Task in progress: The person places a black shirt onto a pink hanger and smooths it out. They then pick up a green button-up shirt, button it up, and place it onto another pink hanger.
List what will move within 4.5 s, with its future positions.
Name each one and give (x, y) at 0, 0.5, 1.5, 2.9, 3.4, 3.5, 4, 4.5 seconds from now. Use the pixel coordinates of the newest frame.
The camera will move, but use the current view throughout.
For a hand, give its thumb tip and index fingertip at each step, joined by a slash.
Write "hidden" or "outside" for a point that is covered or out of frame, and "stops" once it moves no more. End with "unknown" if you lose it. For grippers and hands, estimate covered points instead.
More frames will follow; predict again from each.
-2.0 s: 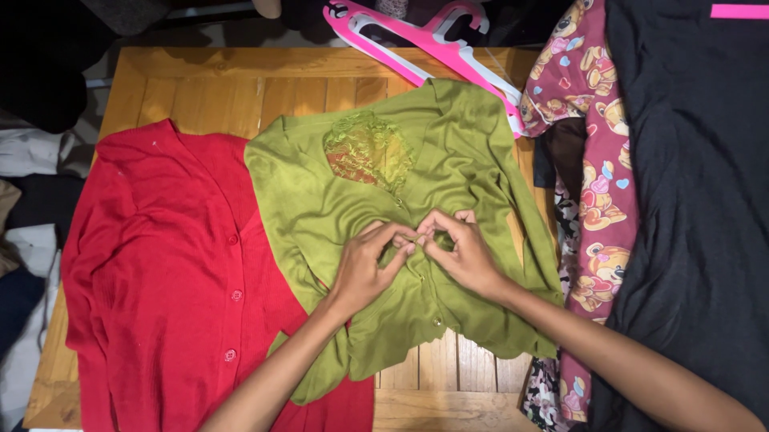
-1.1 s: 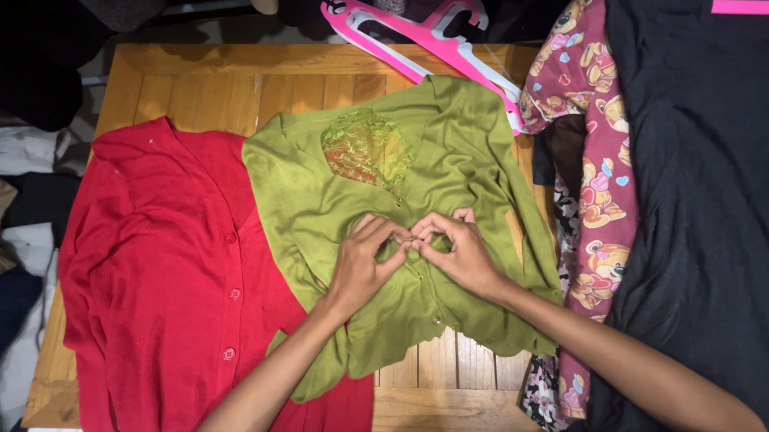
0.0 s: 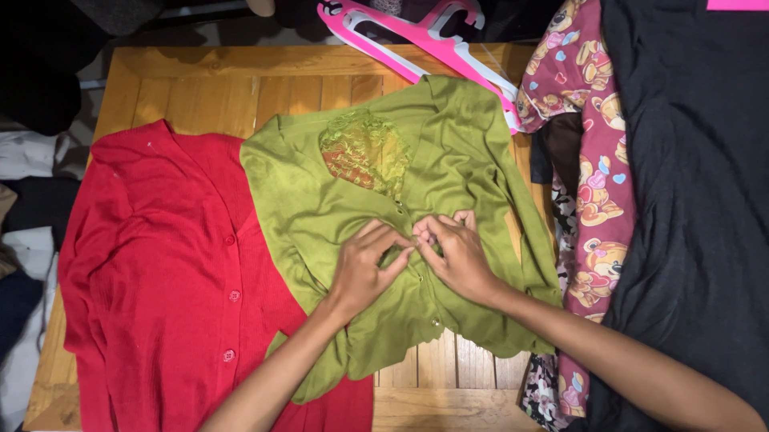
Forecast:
left hand: (410, 249)/(409, 247) (400, 238)/(388, 224) (381, 227)/(380, 204) (405, 250)/(398, 256) (407, 243)/(405, 244) (407, 245)/(405, 243) stops

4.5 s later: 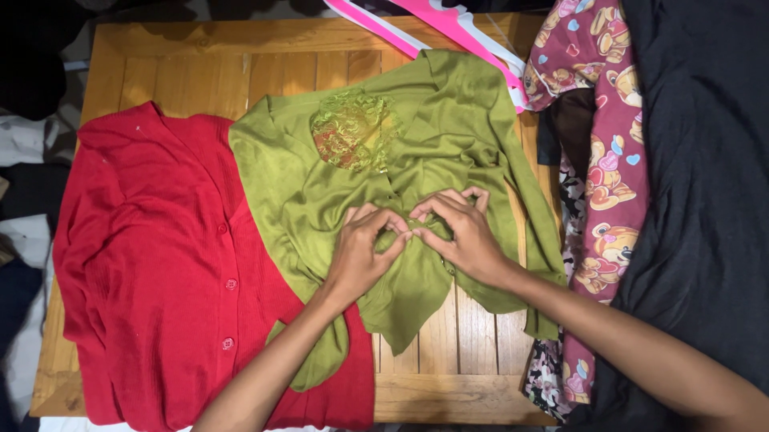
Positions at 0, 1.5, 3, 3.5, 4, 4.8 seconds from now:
left hand: (407, 237)/(403, 233) (361, 215)/(368, 197) (420, 247)/(422, 236) (415, 250)/(420, 223) (420, 248)/(416, 235) (417, 242)/(409, 237)
right hand: (416, 232)/(415, 217) (456, 247)/(424, 197) (435, 250)/(425, 244) (432, 246)/(424, 243) (431, 240)/(427, 235) (429, 246)/(419, 239)

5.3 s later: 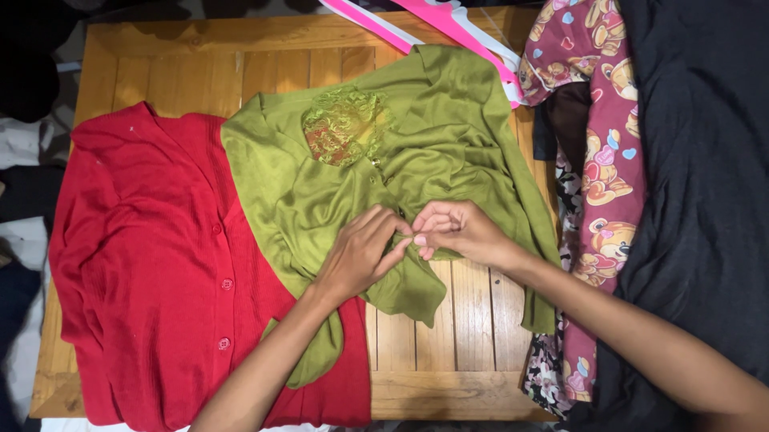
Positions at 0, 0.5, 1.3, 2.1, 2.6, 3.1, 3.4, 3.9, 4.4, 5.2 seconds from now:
green button-up cardigan: (386, 185) (385, 185) (386, 184) (385, 183) (385, 201) (391, 213) (390, 215) (394, 215) (395, 225) (392, 229)
pink plastic hanger: (425, 13) (425, 13) (425, 13) (425, 13) (425, 13) (425, 13) (425, 13) (425, 13) (425, 13) (401, 3)
left hand: (411, 240)/(405, 235) (412, 244)/(408, 240) (332, 207)/(330, 207) (398, 275)/(402, 246) (394, 327)/(395, 324) (385, 230)/(387, 204) (375, 217)/(365, 223) (316, 201)/(308, 214) (333, 198)/(322, 203) (327, 200)/(325, 201)
right hand: (419, 242)/(412, 232) (424, 245)/(419, 233) (431, 235)/(441, 224) (439, 231)/(450, 240) (421, 245)/(415, 208) (442, 237)/(419, 219) (469, 179)/(476, 181) (510, 171)/(516, 158) (487, 79)/(487, 54) (455, 37)/(466, 18)

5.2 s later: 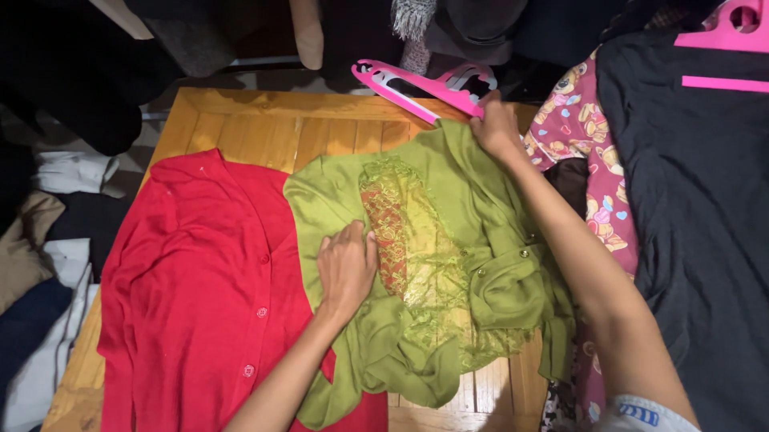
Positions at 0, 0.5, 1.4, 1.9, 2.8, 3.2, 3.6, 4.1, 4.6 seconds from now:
green button-up cardigan: (423, 264) (423, 275) (422, 267) (428, 265) (430, 265) (430, 265) (432, 264) (437, 268) (438, 265)
pink plastic hanger: (435, 91) (384, 131) (482, 159) (453, 185) (431, 190) (429, 187) (431, 182) (425, 201) (430, 181)
left hand: (370, 234)/(366, 236) (370, 232)/(365, 234) (294, 206)/(293, 218) (312, 215)/(314, 220) (382, 242)/(380, 246) (401, 262)/(399, 250) (302, 205)/(302, 198) (334, 210)/(334, 222) (346, 213)/(338, 215)
right hand: (476, 119)/(485, 106) (436, 145)/(436, 134) (522, 164)/(519, 141) (485, 186)/(478, 166) (467, 190)/(461, 170) (465, 189)/(460, 168) (472, 187)/(469, 165) (461, 194)/(458, 175) (467, 169)/(474, 146)

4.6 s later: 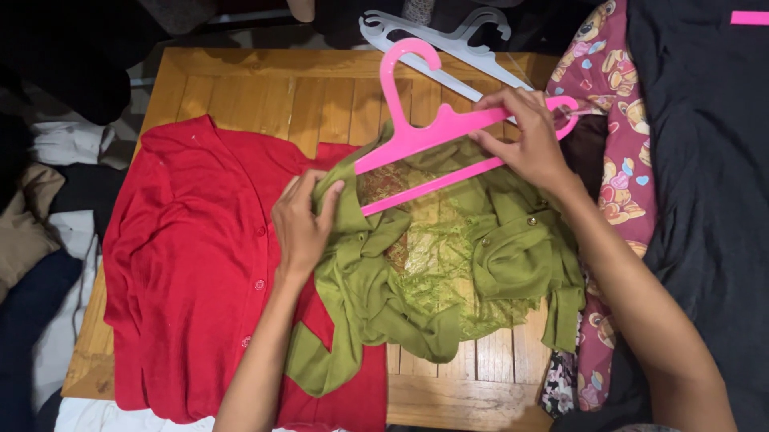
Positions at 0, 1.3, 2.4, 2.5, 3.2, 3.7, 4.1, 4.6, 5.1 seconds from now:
green button-up cardigan: (439, 240) (432, 230) (436, 226) (436, 226) (435, 216) (417, 212) (417, 213) (421, 216) (422, 223)
pink plastic hanger: (430, 149) (398, 128) (403, 145) (403, 148) (391, 134) (366, 113) (370, 124) stops
left hand: (339, 186)/(331, 187) (307, 170)/(303, 194) (308, 170)/(289, 205) (310, 171)/(296, 202) (313, 174)/(302, 186) (297, 158)/(290, 164) (334, 180)/(333, 177) (383, 252)/(376, 238) (430, 314)/(437, 318)
right hand: (471, 134)/(480, 107) (474, 138)/(500, 94) (552, 82)/(534, 87) (560, 73)/(541, 74) (569, 70)/(567, 85) (488, 122)/(478, 98) (484, 164)/(476, 155) (482, 231)/(462, 217) (523, 304)/(513, 301)

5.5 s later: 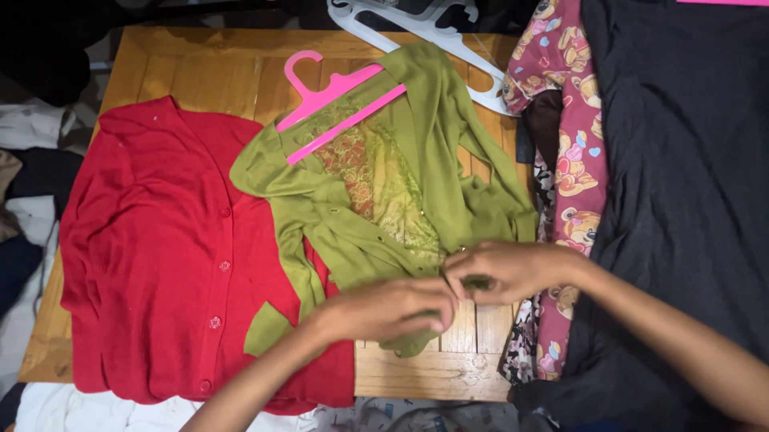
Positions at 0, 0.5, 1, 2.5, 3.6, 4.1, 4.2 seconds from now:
left hand: (437, 326)/(443, 328) (327, 212)/(337, 211) (337, 230)/(351, 220) (406, 218)/(410, 213) (409, 216)/(407, 204) (409, 212)/(411, 200) (409, 211)/(412, 200)
right hand: (469, 298)/(466, 299) (429, 207)/(423, 200) (429, 219)/(422, 213) (421, 213)/(416, 208) (412, 226)/(409, 210) (418, 217)/(415, 205) (418, 218)/(415, 206)

